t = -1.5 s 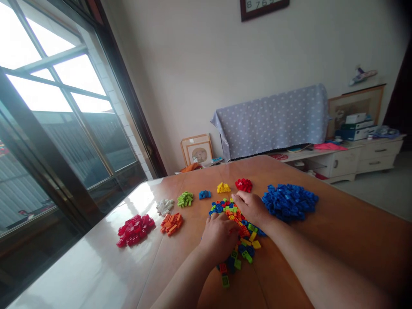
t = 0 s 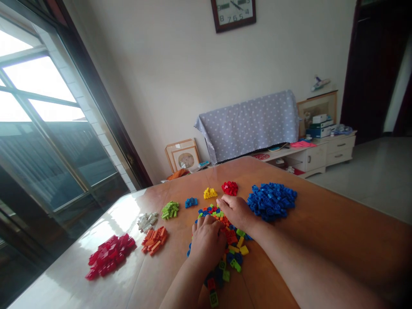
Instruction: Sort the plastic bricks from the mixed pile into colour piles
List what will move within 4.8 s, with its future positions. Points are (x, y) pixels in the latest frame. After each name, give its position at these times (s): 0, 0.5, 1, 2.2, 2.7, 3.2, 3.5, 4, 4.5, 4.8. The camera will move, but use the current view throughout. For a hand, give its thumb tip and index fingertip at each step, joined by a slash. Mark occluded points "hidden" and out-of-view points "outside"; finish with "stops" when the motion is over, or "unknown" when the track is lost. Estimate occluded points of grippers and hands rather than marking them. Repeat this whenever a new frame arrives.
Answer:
orange brick: hidden hidden hidden (198, 217) (151, 252) (147, 260) (146, 258) (145, 255) (145, 254) hidden
left hand: (223, 233)/(226, 231) (219, 226)/(220, 229) (219, 224)/(220, 226) (203, 218)/(202, 219) (152, 252)/(152, 253) (144, 265)/(138, 256) (142, 263)/(138, 252) (142, 259)/(139, 248) (140, 258)/(137, 246) (158, 247)/(160, 236)
right hand: (219, 200)/(224, 210) (219, 201)/(226, 211) (219, 201)/(225, 211) (213, 222)/(211, 217) (216, 216)/(216, 219) (216, 216)/(218, 220) (216, 216)/(218, 220) (216, 216)/(219, 220) (216, 212)/(218, 218) (220, 204)/(225, 212)

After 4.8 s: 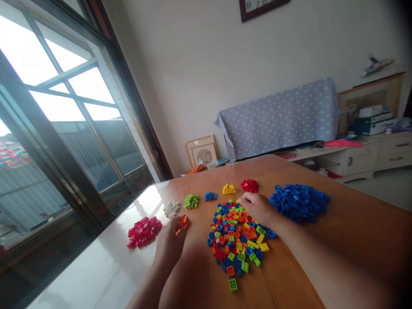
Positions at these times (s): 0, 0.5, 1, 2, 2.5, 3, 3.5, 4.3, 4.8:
blue brick: hidden hidden hidden hidden (279, 190) (271, 191) hidden hidden hidden
left hand: (182, 230)/(183, 221) (226, 227)/(231, 222) (232, 226)/(235, 226) (226, 221)/(230, 221) (223, 219)/(226, 219) (220, 218)/(223, 218) (217, 221)/(221, 219) (219, 225)/(225, 221) (223, 224)/(228, 221)
right hand: (241, 199)/(245, 207) (241, 196)/(250, 207) (236, 205)/(241, 213) (244, 230)/(243, 228) (280, 193)/(284, 202) (273, 193)/(271, 194) (261, 215)/(259, 218) (254, 237)/(246, 231) (245, 227)/(242, 227)

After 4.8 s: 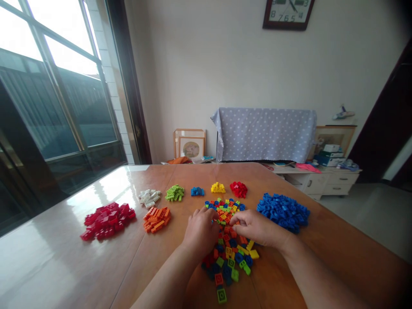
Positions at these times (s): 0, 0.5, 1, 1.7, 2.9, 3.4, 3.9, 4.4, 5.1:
orange brick: hidden hidden hidden hidden hidden (181, 210) (141, 227) stops
left hand: (213, 224)/(218, 221) (217, 228)/(222, 225) (225, 229)/(225, 222) (212, 224)/(217, 219) (207, 220)/(212, 215) (179, 216)/(181, 211) (141, 231)/(141, 225) (140, 230)/(138, 221) (139, 226)/(139, 217)
right hand: (236, 231)/(232, 230) (235, 236)/(236, 235) (226, 218)/(227, 222) (233, 234)/(233, 229) (231, 207)/(232, 209) (236, 203)/(234, 205) (237, 201)/(235, 204) (235, 203)/(234, 208) (232, 205)/(231, 209)

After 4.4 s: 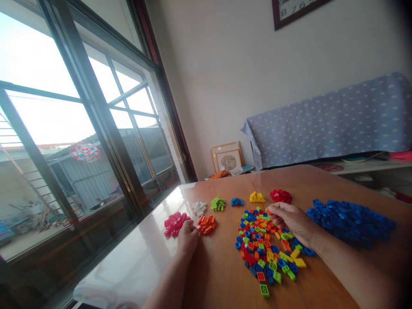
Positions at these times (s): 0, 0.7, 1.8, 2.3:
orange brick: (268, 211) (266, 214) (256, 233) (210, 222)
left hand: (197, 230)/(195, 224) (196, 227)/(195, 221) (260, 243)/(257, 244) (214, 227)/(215, 228)
right hand: (269, 208)/(271, 213) (267, 210)/(267, 215) (258, 233)/(262, 234) (259, 225)/(262, 230)

